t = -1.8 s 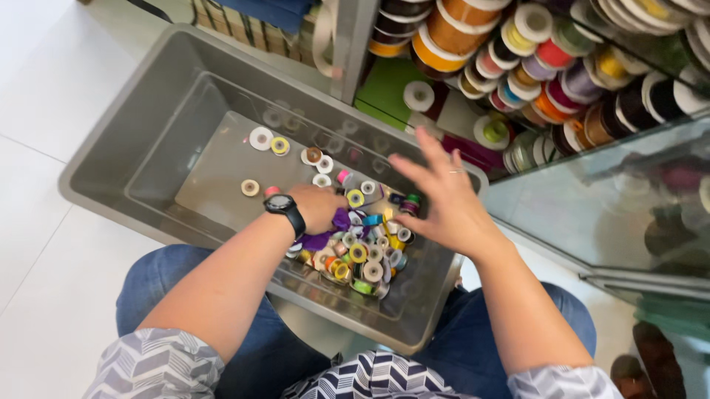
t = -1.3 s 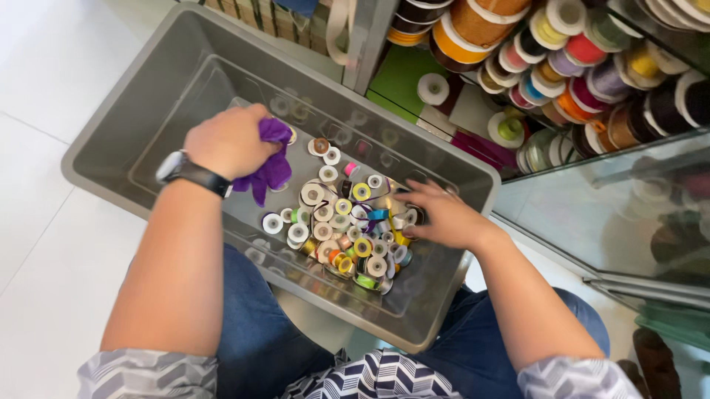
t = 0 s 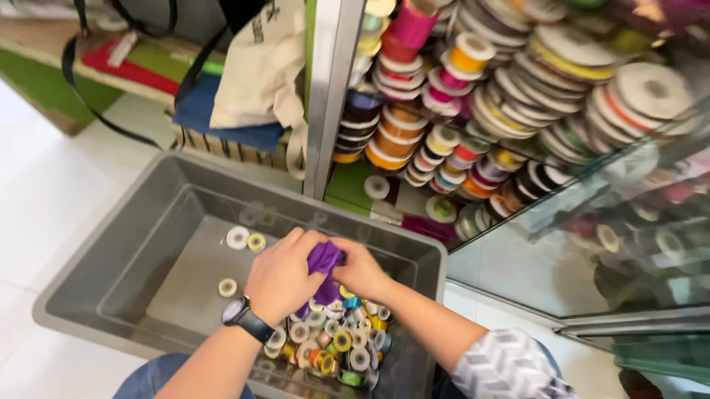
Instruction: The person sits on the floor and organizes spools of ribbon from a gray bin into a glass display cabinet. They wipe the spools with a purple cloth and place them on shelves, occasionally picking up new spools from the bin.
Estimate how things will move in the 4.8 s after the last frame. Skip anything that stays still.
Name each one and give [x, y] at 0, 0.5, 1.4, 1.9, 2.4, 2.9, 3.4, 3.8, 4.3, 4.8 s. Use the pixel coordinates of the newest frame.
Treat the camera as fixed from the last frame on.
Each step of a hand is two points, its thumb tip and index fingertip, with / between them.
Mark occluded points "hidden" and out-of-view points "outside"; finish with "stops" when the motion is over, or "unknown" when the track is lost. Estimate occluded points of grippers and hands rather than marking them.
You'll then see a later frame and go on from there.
purple cloth: [325, 266] [349, 271] [328, 273] [332, 273] [330, 273] [319, 273] [293, 295] [284, 300] [281, 293] [291, 299]
white spool of cream ribbon: hidden [364, 265] [426, 67] outside stops
left hand: [317, 274]/[321, 247] [345, 275]/[350, 249] [321, 272]/[338, 256] [325, 273]/[339, 257] [325, 273]/[336, 258] [312, 269]/[317, 258] [298, 282]/[305, 265] [290, 279]/[295, 265] [285, 260]/[282, 259] [295, 274]/[300, 264]
right hand: [319, 270]/[315, 245] [352, 283]/[353, 246] [429, 97]/[427, 64] outside outside [396, 215]/[400, 210] [386, 318]/[381, 296] [374, 340]/[365, 317] [355, 327]/[356, 322] [350, 338]/[354, 338]

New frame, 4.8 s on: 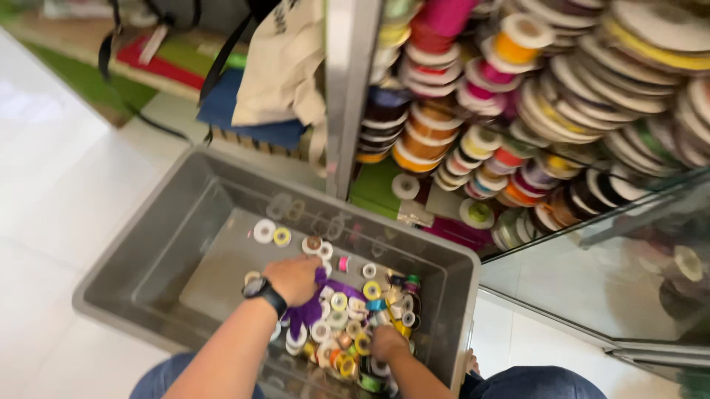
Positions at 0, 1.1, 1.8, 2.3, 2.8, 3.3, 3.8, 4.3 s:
purple cloth: [308, 305] [333, 264] [329, 249] stops
yellow ribbon spool: hidden [455, 159] outside outside outside outside outside outside
left hand: [313, 280]/[319, 267] [332, 258]/[332, 241] [329, 250]/[328, 234] [327, 245]/[326, 228] [329, 247]/[325, 229] [324, 247]/[325, 230] stops
right hand: [372, 342]/[376, 342] [464, 183]/[463, 195] outside outside outside outside outside outside

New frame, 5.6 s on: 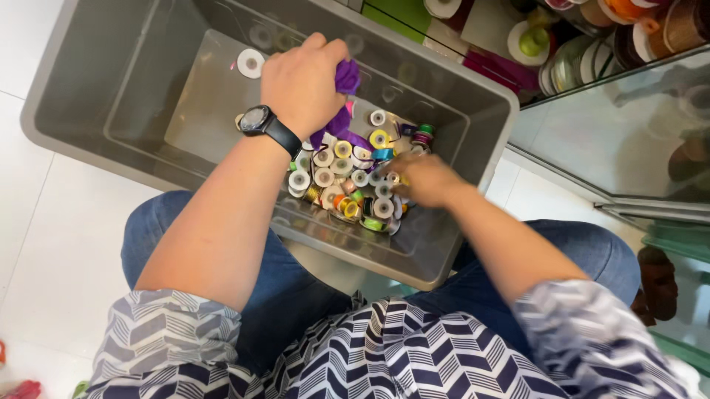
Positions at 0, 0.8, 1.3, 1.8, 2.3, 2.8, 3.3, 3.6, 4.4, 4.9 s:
purple cloth: [343, 98] [358, 101] [365, 104] [385, 97] [375, 145] [368, 143] [381, 150] [380, 157] [385, 164] [386, 146]
thin white spool of red ribbon: hidden hidden [382, 125] [402, 98] [413, 90] [406, 88] [406, 80] [410, 76] [432, 70] [433, 69]
left hand: [328, 89]/[339, 70] [334, 99]/[349, 91] [354, 110]/[361, 82] [373, 92]/[391, 60] [406, 102]/[412, 76] [398, 97]/[405, 72] [417, 91]/[418, 73] [411, 89]/[412, 83] [424, 112]/[419, 108] [409, 80]/[408, 83]
right hand: [393, 192]/[380, 171] [327, 202]/[332, 188] [348, 135]/[345, 131] [405, 112]/[405, 101] [410, 107]/[430, 89] [436, 102]/[444, 83] [435, 96]/[444, 85] [418, 110]/[438, 80] [443, 90]/[443, 87] [443, 85]/[442, 82]

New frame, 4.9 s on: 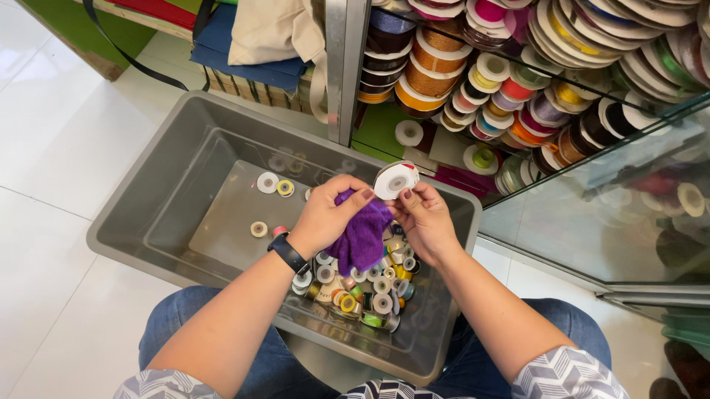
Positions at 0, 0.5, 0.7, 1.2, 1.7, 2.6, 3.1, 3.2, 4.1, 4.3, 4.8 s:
purple cloth: [361, 235] [345, 227] [342, 260] [345, 249] stops
thin white spool of red ribbon: [396, 180] [395, 175] [416, 150] hidden hidden hidden hidden hidden hidden hidden hidden
white ribbon spool: [409, 133] [409, 133] [409, 133] [388, 120] hidden hidden hidden hidden hidden hidden hidden
green ribbon spool: [481, 158] [481, 158] [481, 158] [481, 158] [481, 158] [369, 114] stops
orange-red ribbon spool: hidden hidden hidden hidden hidden [464, 148] [466, 147] [466, 147] [468, 145] [468, 143] [435, 140]
left hand: [372, 188]/[373, 190] [365, 211]/[363, 206] [367, 226]/[363, 221] [363, 233]/[359, 229] [359, 224]/[355, 221] stops
right hand: [405, 190]/[404, 188] [407, 185]/[411, 177] [424, 156]/[431, 149] [395, 123]/[401, 121] [417, 118]/[430, 124] [383, 124]/[382, 118] [460, 137]/[506, 147] [461, 140]/[507, 141] [462, 156]/[482, 150] [464, 149]/[477, 145] [440, 147]/[444, 141]

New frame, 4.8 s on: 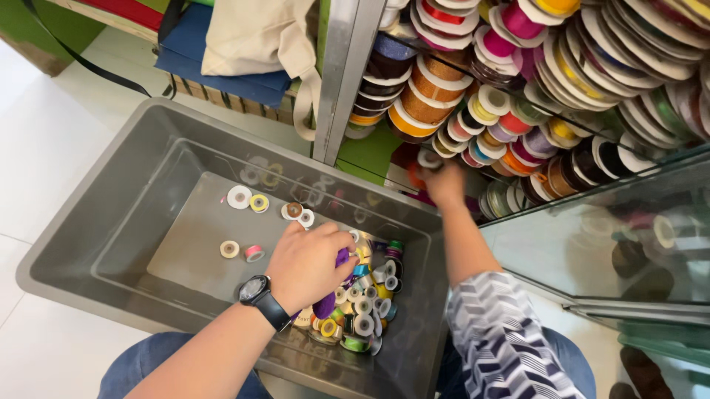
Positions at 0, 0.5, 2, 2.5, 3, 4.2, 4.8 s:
purple cloth: [332, 284] [334, 285] [298, 272] [309, 238] [363, 225] [327, 234] [335, 240]
orange-red ribbon spool: [425, 165] [370, 157] [384, 136] stops
left hand: [351, 263]/[349, 256] [352, 263]/[348, 257] [312, 242]/[310, 234] [305, 246]/[306, 230] [349, 241]/[364, 225] [315, 240]/[330, 222] [320, 244]/[333, 229]
right hand: [425, 168]/[430, 163] [367, 169]/[373, 158] [322, 298]/[321, 300] [315, 284]/[317, 285] [358, 239]/[358, 240] [420, 160]/[419, 157] [438, 155]/[439, 156]

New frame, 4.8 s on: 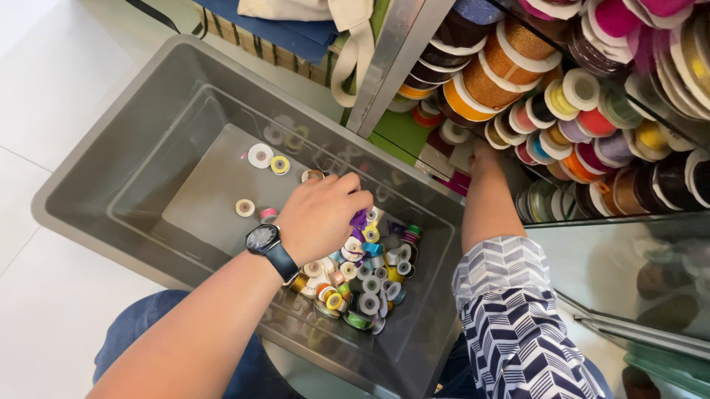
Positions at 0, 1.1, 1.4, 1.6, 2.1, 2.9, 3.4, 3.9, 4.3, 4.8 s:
purple cloth: [359, 222] [355, 211] [349, 209] [345, 210] [348, 209] [348, 213] [349, 210] [432, 237] [481, 223] [457, 243]
white spool of dark red ribbon: hidden [459, 153] [471, 156] [528, 148] outside outside hidden hidden hidden hidden
left hand: [343, 224]/[359, 210] [341, 218]/[358, 204] [339, 219]/[351, 203] [339, 221]/[349, 206] [337, 220]/[347, 206] [335, 215]/[354, 210] [343, 209]/[351, 206] [386, 217]/[390, 195] [329, 302]/[327, 303] [318, 271]/[320, 262]
right hand: [477, 142]/[478, 142] [457, 173]/[454, 173] [479, 184]/[480, 180] [539, 184]/[545, 181] outside outside [696, 210]/outside [416, 243]/[443, 201] [474, 230]/[503, 197] [454, 240]/[481, 203]

